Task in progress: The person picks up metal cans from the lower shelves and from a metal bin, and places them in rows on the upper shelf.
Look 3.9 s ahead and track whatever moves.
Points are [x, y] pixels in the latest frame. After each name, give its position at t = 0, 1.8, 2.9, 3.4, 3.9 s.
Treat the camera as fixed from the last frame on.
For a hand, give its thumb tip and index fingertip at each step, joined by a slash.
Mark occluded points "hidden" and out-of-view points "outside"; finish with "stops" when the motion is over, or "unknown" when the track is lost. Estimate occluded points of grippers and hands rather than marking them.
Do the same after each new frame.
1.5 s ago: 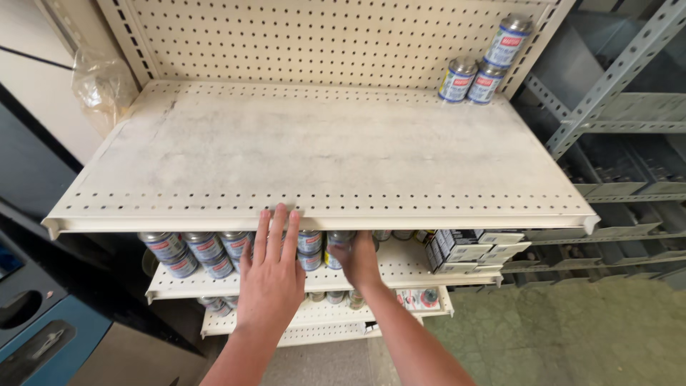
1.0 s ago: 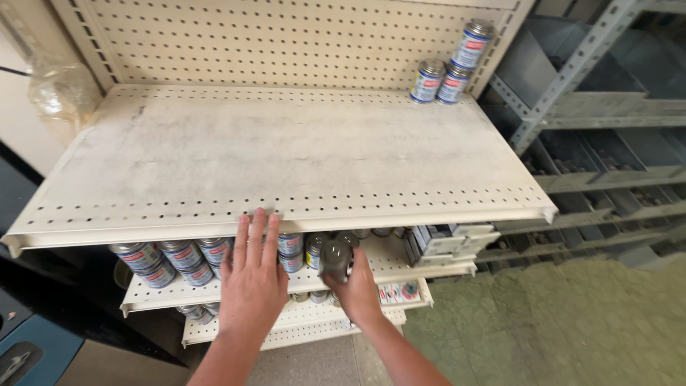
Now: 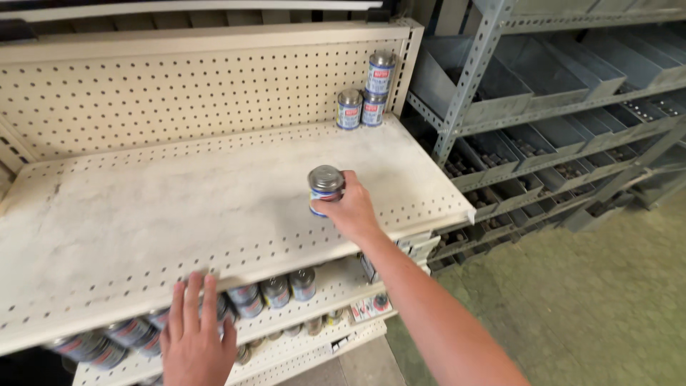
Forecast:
small metal can with blue label: [326, 189] [349, 82] [347, 83] [345, 81] [354, 77]
right hand: [313, 204]/[332, 182] [343, 86]/[356, 64] [344, 87]/[353, 65] [343, 90]/[351, 62] [324, 163]/[323, 144]

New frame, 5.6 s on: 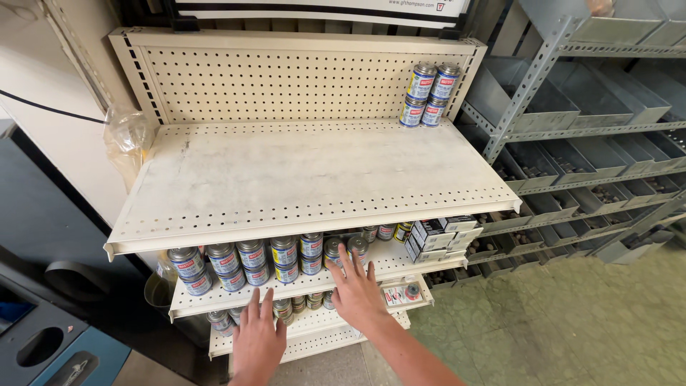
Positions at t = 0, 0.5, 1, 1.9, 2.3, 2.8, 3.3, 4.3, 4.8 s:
small metal can with blue label: [311, 246] [311, 246] [311, 246] [311, 246] [312, 248] [308, 249] [313, 248] [326, 260] [363, 198]
left hand: [280, 322]/[270, 290] [278, 310]/[267, 293] [279, 305]/[266, 282] [294, 299]/[286, 286] [294, 297]/[285, 284] [291, 300]/[281, 289] [287, 305]/[278, 293] [329, 292]/[312, 267] [346, 244]/[337, 222]
right hand: [338, 289]/[328, 262] [327, 292]/[323, 268] [330, 298]/[326, 271] [315, 271]/[331, 240] [304, 260]/[316, 244] [298, 254]/[305, 238] [308, 257]/[316, 238] [321, 286]/[332, 252] [351, 213]/[361, 201]

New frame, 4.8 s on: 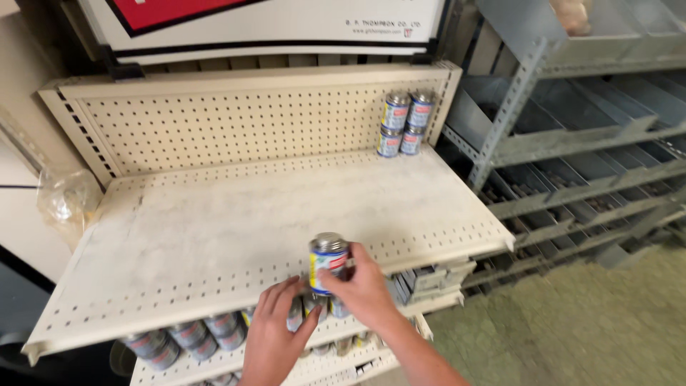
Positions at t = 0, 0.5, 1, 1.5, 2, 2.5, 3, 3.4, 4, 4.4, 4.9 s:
small metal can with blue label: [328, 263] [369, 165] [369, 153] [368, 149] stops
small metal can with blue and yellow label: [252, 318] [252, 318] [252, 318] [252, 318] [252, 318] [252, 318] [252, 318] [247, 316] [261, 375] [268, 357] [301, 271]
left hand: [317, 309]/[305, 284] [320, 278]/[314, 267] [322, 280]/[314, 268] [322, 282]/[315, 269] [323, 282]/[315, 266] [211, 315]/[203, 296] outside outside outside/[240, 384] outside/[267, 343] [312, 288]/[293, 252]
right hand: [319, 275]/[332, 256] [359, 178]/[374, 158] [360, 161]/[377, 149] [361, 164]/[363, 172] [350, 174]/[348, 176] [328, 353]/[330, 348] [250, 330]/[279, 297] [239, 322]/[256, 303] outside/[273, 354] [256, 383]/[276, 334] [300, 293]/[318, 253]

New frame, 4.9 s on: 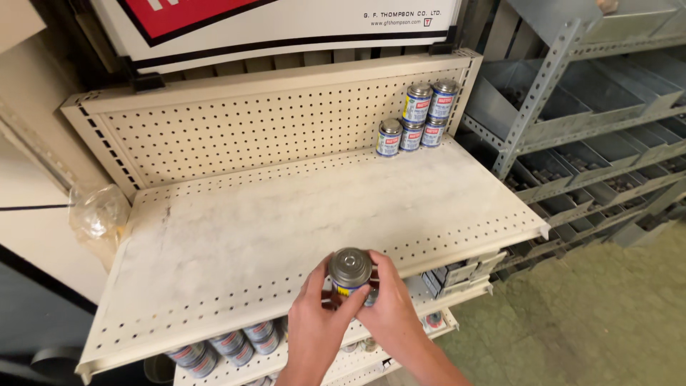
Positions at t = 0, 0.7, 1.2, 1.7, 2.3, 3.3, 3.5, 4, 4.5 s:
small metal can with blue and yellow label: [350, 276] [394, 134] [389, 100] [389, 106] stops
small metal can with blue label: [259, 331] hidden hidden hidden hidden [259, 326] [258, 324] [279, 372] [319, 309]
left hand: [362, 291]/[336, 255] [355, 254]/[340, 240] [353, 255]/[340, 246] [353, 256]/[340, 247] [353, 254]/[341, 246] outside outside outside [337, 321]/[304, 291]
right hand: [347, 296]/[362, 255] [383, 143]/[402, 123] [378, 104]/[399, 86] [378, 113]/[401, 93] [374, 151]/[384, 126] [245, 339]/[259, 314] [241, 334]/[257, 301] outside/[275, 349] [330, 360]/[351, 289]

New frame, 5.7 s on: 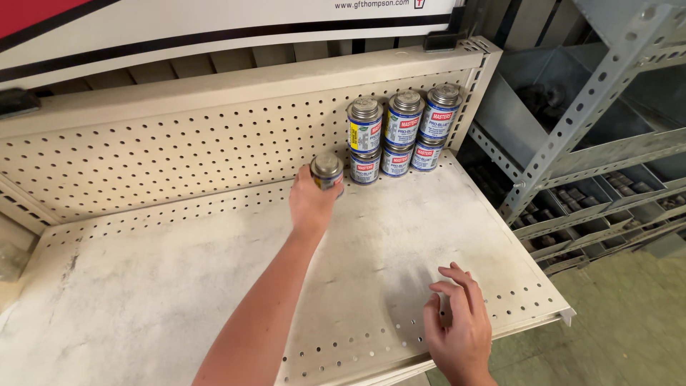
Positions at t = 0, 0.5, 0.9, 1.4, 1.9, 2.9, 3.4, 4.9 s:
small metal can with blue label: [327, 174] [336, 159] [334, 162] stops
small metal can with blue label: hidden hidden hidden hidden hidden outside outside [269, 240]
left hand: [341, 182]/[316, 172] [355, 148]/[328, 129] [379, 142]/[345, 127] [362, 189]/[339, 161] outside outside outside [283, 253]/[256, 225]
right hand: [438, 298]/[432, 292] [442, 297]/[434, 292] [440, 298]/[434, 292] [435, 299]/[432, 291] [439, 304]/[435, 295] outside outside [386, 314]/[398, 289]

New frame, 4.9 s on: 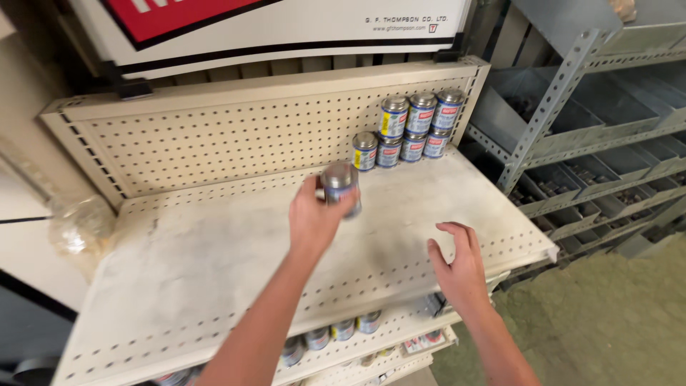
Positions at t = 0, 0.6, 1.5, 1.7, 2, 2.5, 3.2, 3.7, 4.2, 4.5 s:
small metal can with blue label: [341, 189] [366, 121] stops
small metal can with blue label: [167, 376] [167, 376] [167, 376] [167, 376] [167, 376] [157, 367] [147, 370] outside outside [302, 333]
left hand: [355, 195]/[328, 181] [381, 119]/[358, 113] [363, 238]/[348, 225] [299, 355]/[297, 361] outside [173, 375]/[136, 354] [161, 375]/[124, 356] outside outside [282, 374]/[262, 321]
right hand: [429, 245]/[437, 227] [445, 247]/[444, 235] [446, 244]/[446, 235] [438, 264]/[439, 253] outside/[358, 375] outside outside outside outside [277, 369]/[304, 319]

